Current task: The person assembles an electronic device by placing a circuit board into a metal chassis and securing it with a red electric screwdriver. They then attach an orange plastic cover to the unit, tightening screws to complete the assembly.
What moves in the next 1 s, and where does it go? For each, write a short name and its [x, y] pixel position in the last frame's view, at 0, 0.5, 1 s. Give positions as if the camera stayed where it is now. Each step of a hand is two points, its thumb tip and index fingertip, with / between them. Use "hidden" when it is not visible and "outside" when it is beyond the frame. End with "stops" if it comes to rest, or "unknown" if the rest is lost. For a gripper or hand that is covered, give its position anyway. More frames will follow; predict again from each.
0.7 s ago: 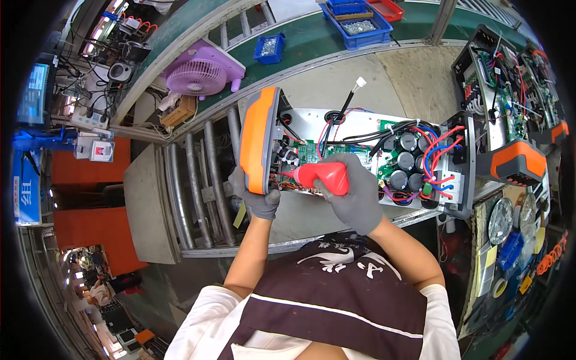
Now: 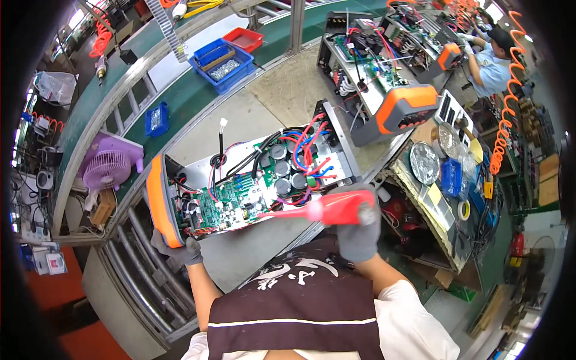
red glue bottle with nozzle: [335, 209] [422, 210] [420, 198]
open metal chassis with circuit board and orange end cover: [252, 184] [230, 164] [219, 157]
left hand: [191, 241]/[153, 231] [154, 185]/[131, 165] [131, 175]/[120, 166]
right hand: [363, 205]/[350, 189] [430, 224]/[417, 205] [420, 199]/[415, 193]

